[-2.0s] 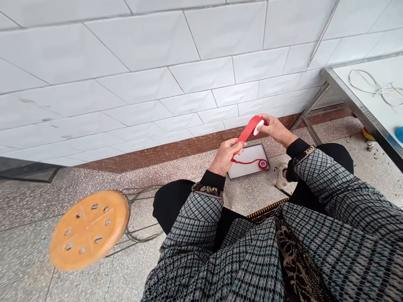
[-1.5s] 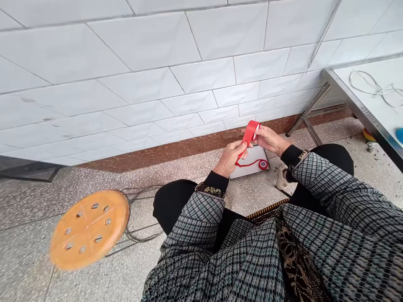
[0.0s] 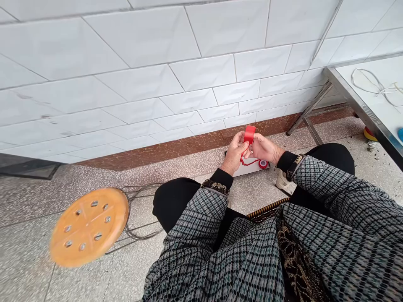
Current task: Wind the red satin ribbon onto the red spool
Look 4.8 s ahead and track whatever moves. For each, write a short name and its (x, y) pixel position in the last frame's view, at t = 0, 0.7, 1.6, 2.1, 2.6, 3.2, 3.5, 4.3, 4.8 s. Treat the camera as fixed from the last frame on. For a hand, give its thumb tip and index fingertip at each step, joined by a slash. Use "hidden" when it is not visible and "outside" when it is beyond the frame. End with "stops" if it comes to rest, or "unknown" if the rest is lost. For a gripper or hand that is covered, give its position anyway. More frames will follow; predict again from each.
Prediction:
red ribbon spool with white core: (249, 134) (251, 136) (252, 131) (252, 130) (251, 132) (248, 134) (247, 134) (260, 122) (329, 76)
red satin ribbon: (242, 158) (236, 157) (235, 153) (238, 156) (239, 156) (241, 156) (240, 156) (234, 154) (194, 127)
left hand: (252, 141)/(247, 134) (246, 139)/(242, 140) (240, 135)/(236, 140) (247, 142)/(241, 145) (248, 140)/(242, 138) (246, 138)/(246, 134) (247, 139)/(247, 135) (242, 139)/(245, 139) (171, 144)/(170, 146)
right hand: (247, 136)/(244, 141) (254, 139)/(248, 134) (253, 134)/(249, 127) (252, 135)/(251, 127) (251, 136)/(249, 130) (247, 137)/(246, 130) (247, 137)/(246, 132) (261, 129)/(255, 120) (326, 84)/(326, 74)

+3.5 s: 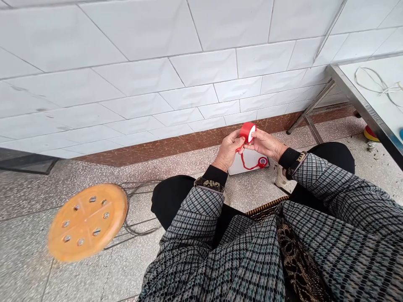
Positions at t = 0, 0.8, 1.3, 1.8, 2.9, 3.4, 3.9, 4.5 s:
red ribbon spool with white core: (248, 132) (261, 120) (332, 75) (289, 85) (261, 108) (259, 120) (258, 135) (268, 127)
red satin ribbon: (241, 154) (234, 152) (194, 123) (243, 135) (237, 132) (232, 133) (238, 128) (232, 136)
left hand: (248, 137)/(247, 133) (242, 137)/(246, 136) (170, 140)/(169, 143) unknown
right hand: (248, 135)/(247, 130) (261, 127)/(256, 117) (329, 82)/(329, 73) (288, 95)/(285, 85) (268, 108)/(260, 105) (265, 123)/(256, 119) (263, 137)/(258, 133) (272, 130)/(265, 126)

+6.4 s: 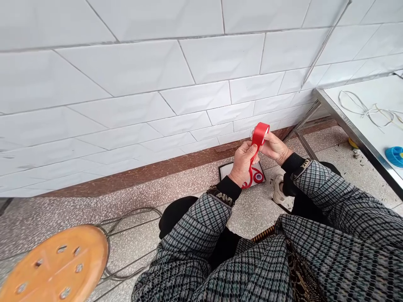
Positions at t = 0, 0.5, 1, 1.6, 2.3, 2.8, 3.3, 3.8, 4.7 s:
red ribbon spool with white core: (261, 133) (254, 133) (250, 135) (252, 147) (255, 140) (256, 137) (252, 139) (248, 140) (252, 146)
red satin ribbon: (251, 164) (250, 162) (246, 164) (236, 170) (240, 169) (240, 167) (242, 166) (241, 168) (232, 172)
left hand: (259, 143)/(256, 148) (255, 139)/(250, 135) (254, 143)/(249, 139) (250, 151)/(245, 150) (253, 150)/(250, 158) (253, 149)/(250, 158) (252, 147)/(249, 156) (249, 144)/(245, 140) (248, 149)/(243, 151)
right hand: (259, 136)/(256, 134) (252, 134)/(248, 135) (248, 137)/(242, 141) (254, 150)/(247, 146) (256, 145)/(252, 137) (254, 144)/(253, 135) (250, 141)/(251, 140) (246, 141)/(247, 140) (255, 146)/(248, 142)

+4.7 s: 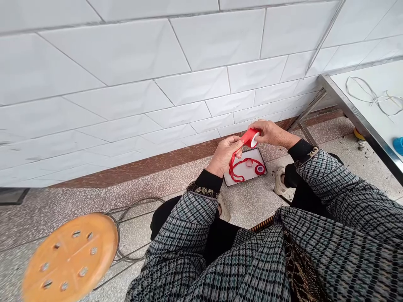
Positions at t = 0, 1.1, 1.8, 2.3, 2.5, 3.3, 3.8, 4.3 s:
red ribbon spool with white core: (253, 138) (255, 128) (251, 131) (251, 129) (249, 130) (244, 135) (253, 133) (251, 127)
left hand: (248, 140)/(243, 142) (249, 144)/(245, 148) (252, 142)/(248, 148) (250, 140)/(247, 147) (249, 138)/(242, 139) (247, 142)/(243, 137) (245, 141)/(239, 145) (248, 143)/(244, 147)
right hand: (256, 138)/(248, 133) (257, 131)/(253, 125) (250, 133)/(249, 129) (249, 131)/(250, 128) (248, 132)/(249, 130) (244, 138)/(241, 134) (256, 135)/(248, 129) (252, 133)/(247, 127)

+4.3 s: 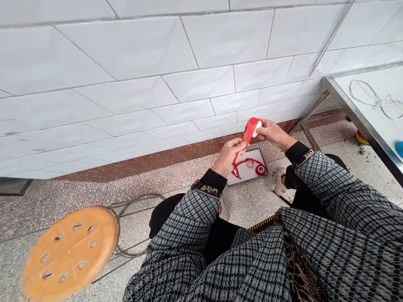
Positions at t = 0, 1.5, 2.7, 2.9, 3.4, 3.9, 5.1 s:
red ribbon spool with white core: (254, 128) (250, 131) (246, 132) (247, 136) (255, 134) (255, 134) (255, 130)
left hand: (250, 142)/(246, 146) (249, 137)/(246, 143) (247, 139)/(244, 133) (247, 143)/(245, 137) (249, 144)/(243, 145) (249, 146)/(244, 142) (253, 144)/(250, 149)
right hand: (254, 133)/(250, 127) (248, 135)/(251, 134) (244, 135)/(243, 135) (245, 141)/(238, 128) (258, 137)/(249, 129) (258, 136)/(250, 128) (256, 134)/(250, 125)

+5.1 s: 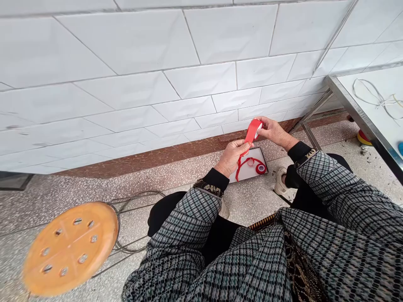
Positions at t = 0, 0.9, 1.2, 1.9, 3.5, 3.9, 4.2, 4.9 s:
left hand: (254, 142)/(251, 147) (251, 137)/(251, 147) (250, 136)/(251, 145) (252, 139)/(247, 134) (247, 140)/(241, 141) (249, 139)/(246, 143) (252, 140)/(248, 144) (251, 141)/(247, 134)
right hand: (256, 132)/(251, 123) (250, 134)/(249, 133) (252, 129)/(252, 130) (248, 134)/(245, 136) (257, 129)/(254, 120) (258, 125)/(258, 120) (255, 128)/(256, 125) (250, 134)/(249, 133)

